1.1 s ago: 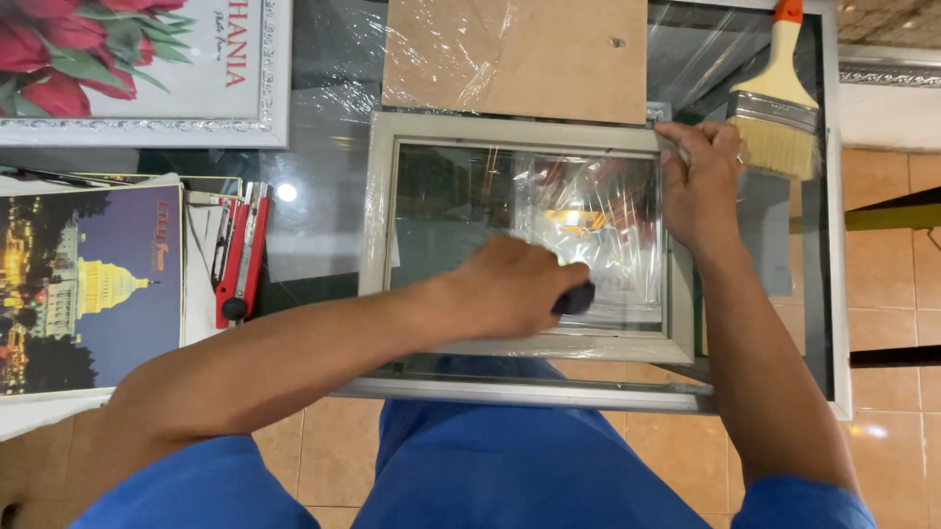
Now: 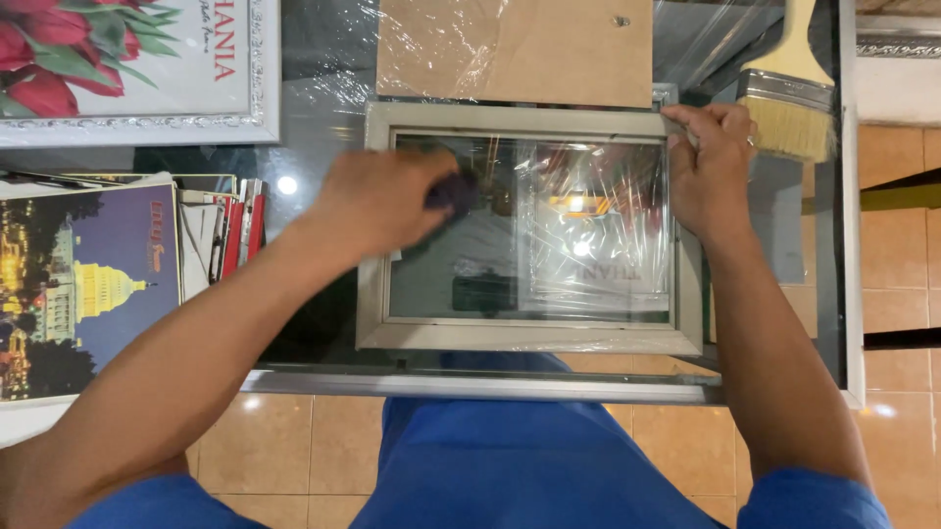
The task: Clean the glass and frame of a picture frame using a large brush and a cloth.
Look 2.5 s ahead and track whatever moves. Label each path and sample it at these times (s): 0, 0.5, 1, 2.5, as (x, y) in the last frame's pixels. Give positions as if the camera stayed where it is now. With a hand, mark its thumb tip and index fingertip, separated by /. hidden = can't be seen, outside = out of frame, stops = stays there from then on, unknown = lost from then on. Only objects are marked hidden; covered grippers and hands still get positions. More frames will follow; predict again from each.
dark purple cloth: (454, 193) (437, 193) (526, 296) (412, 157)
left hand: (437, 218)/(440, 188) (420, 219)/(422, 182) (495, 299)/(527, 272) (423, 179)/(389, 160)

